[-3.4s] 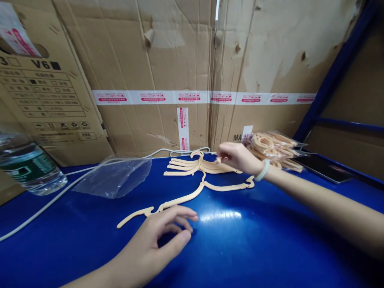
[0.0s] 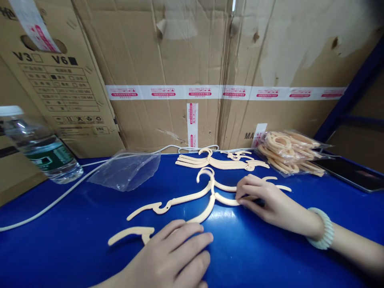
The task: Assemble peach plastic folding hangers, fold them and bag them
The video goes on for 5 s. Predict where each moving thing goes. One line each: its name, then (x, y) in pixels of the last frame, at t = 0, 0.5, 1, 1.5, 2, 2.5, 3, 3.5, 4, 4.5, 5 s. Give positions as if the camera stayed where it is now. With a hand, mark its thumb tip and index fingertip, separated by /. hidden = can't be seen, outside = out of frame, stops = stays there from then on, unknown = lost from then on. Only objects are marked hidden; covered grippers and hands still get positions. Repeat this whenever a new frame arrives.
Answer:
peach plastic hanger body: (213, 195) (216, 186) stops
peach hanger end piece: (143, 233) (155, 191) (158, 191) (158, 191) (160, 190) (156, 191) stops
peach hanger end piece: (236, 156) (236, 156) (236, 156) (236, 156) (236, 156) (236, 156) (236, 156) (235, 154) (231, 142) (189, 196) (171, 197)
left hand: (209, 275)/(222, 266) (198, 236)/(199, 201) (193, 228)/(197, 197) (190, 226)/(199, 201) (188, 230)/(204, 212) (192, 239)/(205, 213) (193, 236)/(204, 214) (191, 235)/(203, 215) (191, 234)/(204, 217) (197, 213)/(202, 203) (188, 198)/(186, 206)
right hand: (242, 197)/(238, 202) (244, 194)/(237, 190) (242, 187)/(238, 184) (247, 184)/(241, 180) (246, 186)/(240, 185) (247, 187)/(242, 189) (247, 187)/(242, 189) (238, 159)/(232, 160) (226, 144)/(222, 142) (221, 232)/(200, 205) (229, 168)/(228, 167)

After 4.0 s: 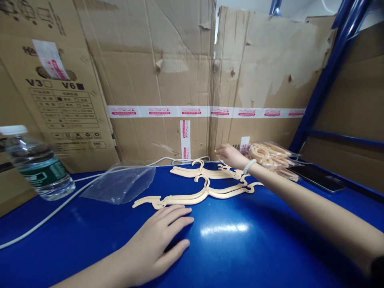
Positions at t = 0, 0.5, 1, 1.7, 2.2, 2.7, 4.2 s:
peach plastic hanger body: (201, 172) (201, 172) (201, 172) (217, 174) (219, 184) (220, 184) (205, 191)
peach hanger end piece: (220, 154) (183, 201) (167, 203) (153, 191) (158, 189) (158, 190) (148, 222)
left hand: (185, 239)/(196, 223) (190, 216)/(195, 209) (182, 203)/(181, 213) (170, 195)/(168, 197) (172, 193)/(169, 198) (172, 194)/(170, 198) (197, 261)/(210, 248)
right hand: (216, 156)/(212, 154) (209, 230)/(192, 208) (219, 178)/(218, 176) (230, 188)/(228, 189) (233, 191)/(230, 190) (233, 190)/(230, 188) (229, 201)/(229, 203)

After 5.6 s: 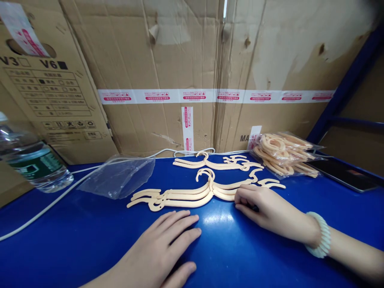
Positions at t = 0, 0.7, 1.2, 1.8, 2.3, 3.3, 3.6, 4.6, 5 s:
peach hanger end piece: (232, 160) (232, 160) (232, 160) (232, 160) (232, 160) (232, 160) (236, 161) (204, 207) (170, 208)
left hand: (188, 264)/(202, 234) (189, 260)/(201, 230) (191, 259)/(199, 217) (192, 257)/(200, 216) (192, 258)/(200, 216) (187, 264)/(208, 237) (190, 264)/(212, 239) (202, 247)/(208, 224) (185, 209)/(181, 219)
right hand: (241, 205)/(241, 210) (250, 197)/(244, 190) (259, 189)/(246, 178) (259, 188)/(251, 182) (264, 185)/(252, 182) (267, 166)/(256, 165) (244, 156)/(241, 161) (211, 219)/(216, 213) (217, 182)/(216, 182)

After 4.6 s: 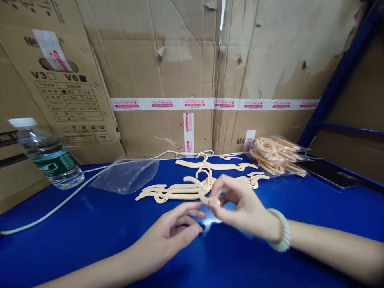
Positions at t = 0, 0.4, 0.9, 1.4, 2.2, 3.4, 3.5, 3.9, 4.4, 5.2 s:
peach plastic hanger body: (205, 164) (205, 164) (205, 162) (218, 164) (219, 178) (209, 194) (210, 192) (211, 187) stops
peach hanger end piece: (202, 192) (175, 196) (165, 194) (153, 185) (157, 186) (149, 211) (153, 195) (154, 202) stops
left hand: (201, 226)/(206, 210) (187, 197)/(184, 207) (181, 191)/(179, 199) (170, 183)/(168, 187) (174, 190)/(166, 194) (195, 262)/(204, 234) (192, 256)/(202, 225) (188, 235)/(196, 209) (187, 239)/(204, 216) (187, 244)/(204, 224)
right hand: (209, 204)/(212, 200) (214, 178)/(213, 178) (223, 165)/(223, 166) (233, 179)/(231, 180) (235, 184)/(231, 183) (235, 201)/(238, 204) (235, 199)/(237, 200) (236, 189)/(232, 185) (237, 192)/(235, 190) (234, 198)/(238, 205)

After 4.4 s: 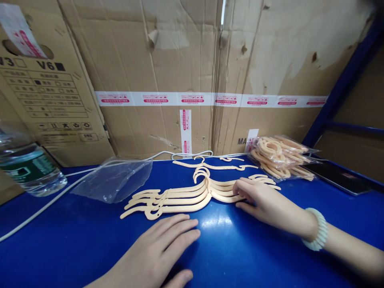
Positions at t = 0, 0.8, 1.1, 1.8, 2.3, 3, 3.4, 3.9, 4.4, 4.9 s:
peach plastic hanger body: (203, 163) (203, 163) (203, 163) (203, 163) (203, 163) (203, 163) (203, 163) (203, 165) (207, 160) (226, 176)
peach hanger end piece: (229, 158) (229, 158) (229, 158) (229, 158) (228, 159) (220, 164) (179, 227) (160, 207) (144, 194) (145, 195)
left hand: (182, 265)/(202, 235) (182, 271)/(203, 244) (181, 272)/(203, 245) (180, 256)/(201, 245) (182, 255)/(200, 248) (184, 255)/(200, 243) (194, 235)/(191, 243) (178, 210)/(169, 220) (166, 198)/(162, 203) (164, 195)/(163, 200)
right hand: (240, 201)/(238, 199) (238, 209)/(242, 217) (237, 209)/(241, 217) (238, 205)/(242, 212) (226, 161)/(225, 157) (223, 164)/(220, 165) (187, 257)/(196, 240) (214, 168)/(214, 166) (229, 172)/(232, 174) (241, 197)/(234, 190)

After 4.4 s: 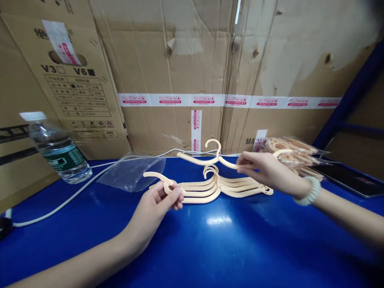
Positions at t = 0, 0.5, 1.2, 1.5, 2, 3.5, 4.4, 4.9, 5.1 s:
peach plastic folding hanger: (216, 176) (216, 176) (216, 176) (216, 176) (216, 176) (216, 176) (205, 161) stops
peach plastic hanger body: (217, 181) (217, 181) (217, 181) (217, 181) (217, 181) (217, 181) (206, 164) stops
peach plastic hanger body: (218, 186) (218, 186) (218, 186) (218, 186) (218, 186) (218, 186) (207, 166) stops
peach plastic hanger body: (220, 190) (220, 190) (220, 190) (220, 190) (220, 190) (220, 190) (208, 169) stops
peach plastic hanger body: (218, 157) (236, 171) (236, 186) (237, 188) (235, 194) (224, 193) (209, 172) stops
peach hanger end piece: (164, 188) (164, 188) (164, 188) (164, 188) (164, 188) (164, 188) (164, 165) stops
peach hanger end piece: (162, 193) (162, 193) (162, 193) (162, 193) (162, 193) (162, 193) (163, 168) stops
peach hanger end piece: (161, 200) (161, 200) (161, 200) (161, 200) (161, 200) (161, 200) (163, 170) stops
peach hanger end piece: (166, 182) (167, 183) (169, 184) (169, 184) (168, 185) (163, 216) (163, 173) (163, 181) (162, 184)
left hand: (184, 187)/(180, 191) (182, 184)/(180, 189) (183, 189)/(180, 196) (184, 190)/(182, 195) (185, 191)/(179, 196) (210, 270)/(219, 225) (196, 219)/(203, 199) (193, 220)/(200, 200) (193, 219)/(200, 199)
right hand: (238, 168)/(241, 170) (250, 191)/(243, 184) (250, 195)/(245, 190) (251, 196)/(246, 191) (250, 199)/(246, 196) (239, 205)/(233, 181) (232, 179)/(228, 173) (240, 183)/(231, 174) (241, 183)/(231, 173)

